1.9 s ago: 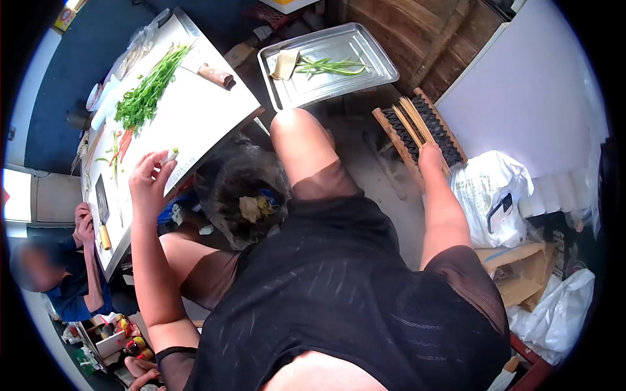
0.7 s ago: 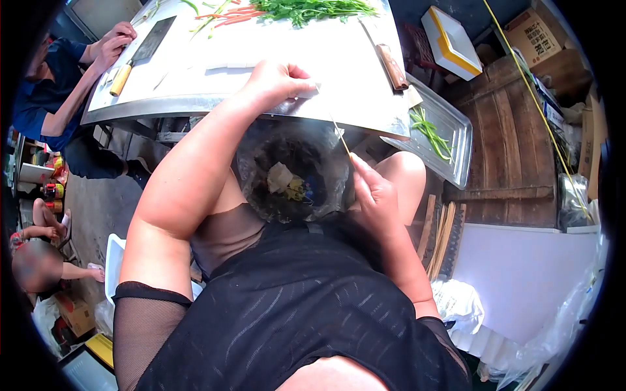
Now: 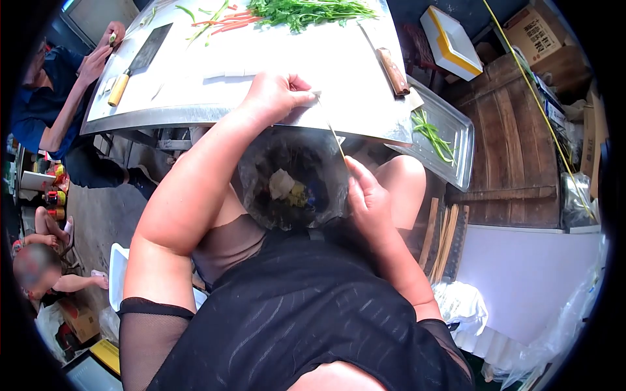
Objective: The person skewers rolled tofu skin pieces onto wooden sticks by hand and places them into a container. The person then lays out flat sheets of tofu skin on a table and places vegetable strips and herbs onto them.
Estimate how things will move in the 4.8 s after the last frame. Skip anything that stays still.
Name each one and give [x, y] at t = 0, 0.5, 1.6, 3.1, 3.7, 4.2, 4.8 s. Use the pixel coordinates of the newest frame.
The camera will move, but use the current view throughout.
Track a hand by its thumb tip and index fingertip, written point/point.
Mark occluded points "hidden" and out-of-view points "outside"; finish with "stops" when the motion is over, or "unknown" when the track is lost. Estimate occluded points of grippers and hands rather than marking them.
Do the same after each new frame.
wooden skewer: [339, 147] [338, 136] [400, 114] stops
tofu skin roll: [313, 96] [313, 93] [369, 75] stops
tofu skin piece: hidden hidden [243, 70] [309, 95] [303, 91] [297, 105] [301, 116]
left hand: [312, 97]/[307, 91] [312, 95]/[307, 89] [219, 40]/[212, 23] [302, 99]/[296, 90] [296, 95]/[296, 87] [291, 109]/[293, 99] [291, 121]/[290, 110]
right hand: [350, 182]/[347, 163] [342, 146]/[336, 127] [257, 68]/[258, 59] [331, 91]/[313, 82] [327, 77]/[313, 63] [310, 109]/[311, 100] [305, 121]/[307, 104]

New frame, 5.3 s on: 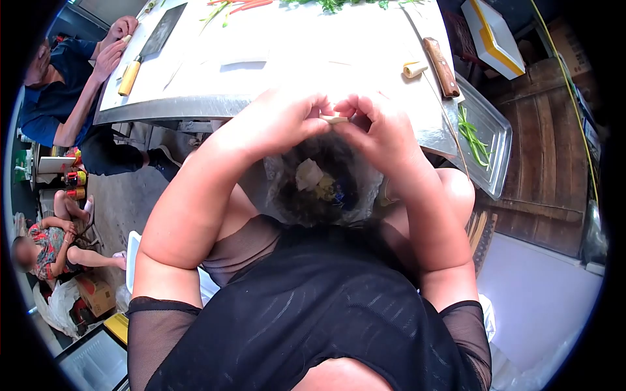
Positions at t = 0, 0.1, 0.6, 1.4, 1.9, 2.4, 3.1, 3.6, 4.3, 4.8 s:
tofu skin piece: [334, 118] [330, 116] [330, 110] [337, 112] [333, 102] [344, 112] [340, 83] [351, 82] [346, 100] [348, 98]
left hand: [324, 123]/[321, 113] [327, 124]/[322, 112] [327, 115]/[321, 106] [328, 112]/[326, 104] [328, 113]/[326, 97] [335, 112]/[330, 103] [341, 92]/[338, 72] [337, 86]/[339, 74] [331, 111]/[340, 88] [103, 63]/[125, 41]
right hand: [340, 124]/[343, 110] [341, 123]/[346, 114] [341, 118]/[348, 109] [353, 123]/[357, 110] [346, 106]/[348, 102] [350, 115]/[350, 106] [356, 91]/[359, 83] [380, 95]/[361, 59] [350, 108]/[353, 99] [354, 94]/[351, 85]

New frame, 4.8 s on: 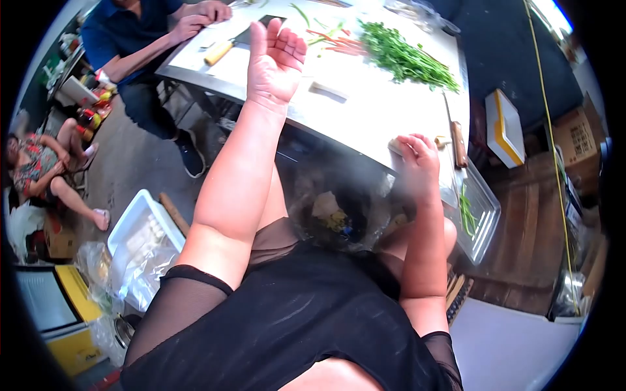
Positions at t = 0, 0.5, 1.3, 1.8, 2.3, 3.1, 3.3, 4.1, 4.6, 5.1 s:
wooden skewer: [453, 181] [453, 181] [453, 181] [453, 181] [440, 181] [418, 182] [419, 182] [410, 155] [448, 153] [450, 171]
tofu skin roll: [441, 143] [441, 143] [441, 143] hidden hidden [403, 164] [404, 164] [393, 141] [436, 136] [440, 138]
tofu skin piece: [397, 148] [399, 143] [399, 141] [411, 126] [410, 115] [380, 117] [381, 116] [382, 119] [432, 128] [435, 130]
left hand: [252, 25]/[276, 23] [184, 57]/[206, 43] [384, 70]/[389, 70] [403, 94]/[403, 91] [413, 125]/[410, 118] [385, 118]/[379, 112] [385, 118]/[380, 112] [382, 116]/[381, 110] [366, 77]/[368, 63] [309, 59]/[308, 48]
right hand: [402, 146]/[402, 139] [398, 150]/[401, 137] [403, 142]/[405, 138] [412, 124]/[416, 114] [430, 143]/[433, 130] [420, 194]/[420, 186] [421, 194]/[421, 187] [412, 163]/[411, 164] [449, 160]/[449, 152] [346, 93]/[347, 88]

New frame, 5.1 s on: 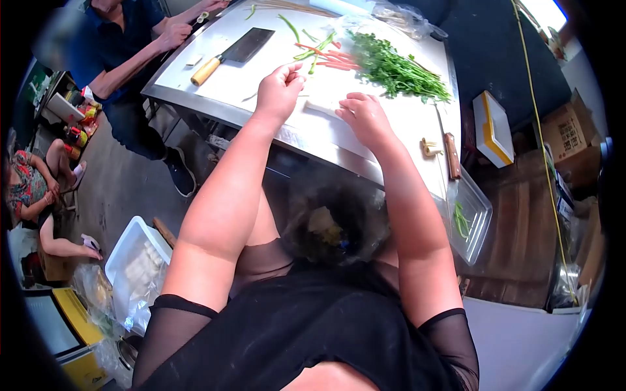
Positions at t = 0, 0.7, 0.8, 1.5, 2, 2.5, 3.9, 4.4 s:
tofu skin piece: [324, 109] [389, 145] [392, 141] [396, 158] [395, 150] [391, 161] [392, 178] [385, 171]
left hand: [302, 78]/[301, 66] [373, 120]/[377, 110] [387, 126]/[392, 116] [386, 160]/[389, 152] [390, 156]/[392, 148] [385, 164]/[389, 150] [380, 178]/[381, 170] [378, 179]/[383, 168]
right hand: [341, 113]/[342, 107] [395, 146]/[397, 141] [393, 154]/[395, 147] [409, 157]/[405, 130] [407, 147]/[402, 122] [396, 170]/[397, 161] [400, 185]/[403, 176] [391, 179]/[393, 175]

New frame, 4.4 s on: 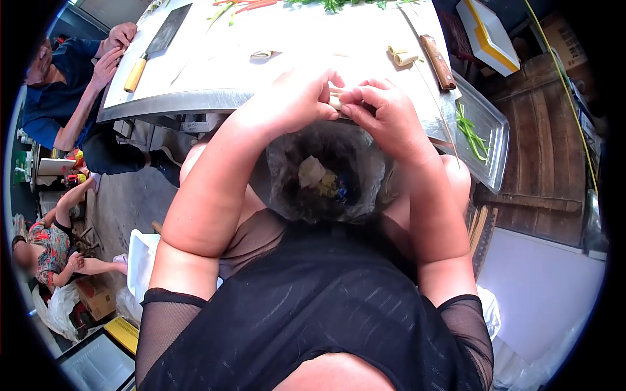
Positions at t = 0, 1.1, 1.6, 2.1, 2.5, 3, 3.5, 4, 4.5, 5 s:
tofu skin piece: [335, 101] [339, 94] [344, 104] [354, 90] [350, 104] [351, 96] [365, 95] [361, 76] [343, 48] [341, 62]
left hand: [333, 113]/[336, 97] [336, 100]/[331, 88] [339, 104]/[337, 96] [342, 94]/[338, 83] [347, 85]/[360, 71] [332, 85]/[363, 60] [355, 94]/[350, 83] [352, 83]/[356, 67] [330, 46]/[328, 29] [337, 66]/[340, 60]
right hand: [348, 108]/[350, 102] [349, 95]/[349, 87] [354, 110]/[355, 103] [365, 93]/[364, 83] [359, 113]/[360, 105] [362, 100]/[362, 96] [374, 94]/[374, 80] [367, 79]/[367, 74] [362, 61]/[357, 53] [346, 66]/[343, 53]

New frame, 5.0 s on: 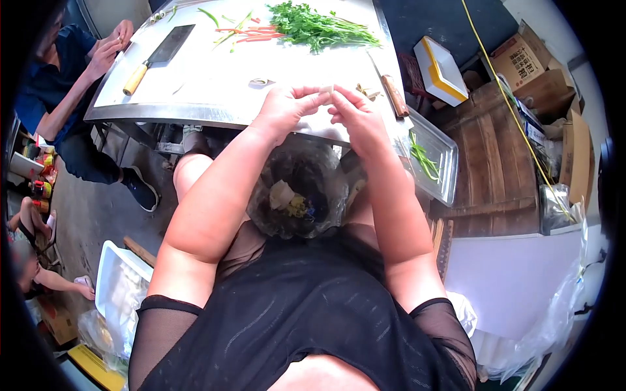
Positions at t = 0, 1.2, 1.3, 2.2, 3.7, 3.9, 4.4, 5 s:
wooden skewer: hidden [353, 143] [350, 141] hidden [387, 123] stops
tofu skin roll: [373, 95] [336, 133] [333, 132] hidden [366, 99] stops
tofu skin piece: [363, 90] [325, 130] [323, 127] hidden [360, 92] stops
tofu skin piece: [328, 92] [303, 96] [304, 95] hidden [355, 84] stops
tofu skin piece: [261, 82] [261, 82] [261, 82] [261, 82] [311, 101] [308, 95] [310, 83] [305, 91]
left hand: [325, 95]/[325, 91] [307, 95]/[300, 92] [306, 94]/[300, 90] [243, 55]/[244, 49] [311, 88]/[306, 72] [303, 78]/[300, 70] [306, 99]/[306, 84] [302, 107]/[301, 100]
right hand: [332, 95]/[328, 86] [361, 153]/[358, 146] [358, 151]/[356, 143] [338, 94]/[334, 82] [322, 105]/[317, 94] [321, 100]/[320, 94] [318, 73]/[320, 80] [318, 97]/[315, 87]

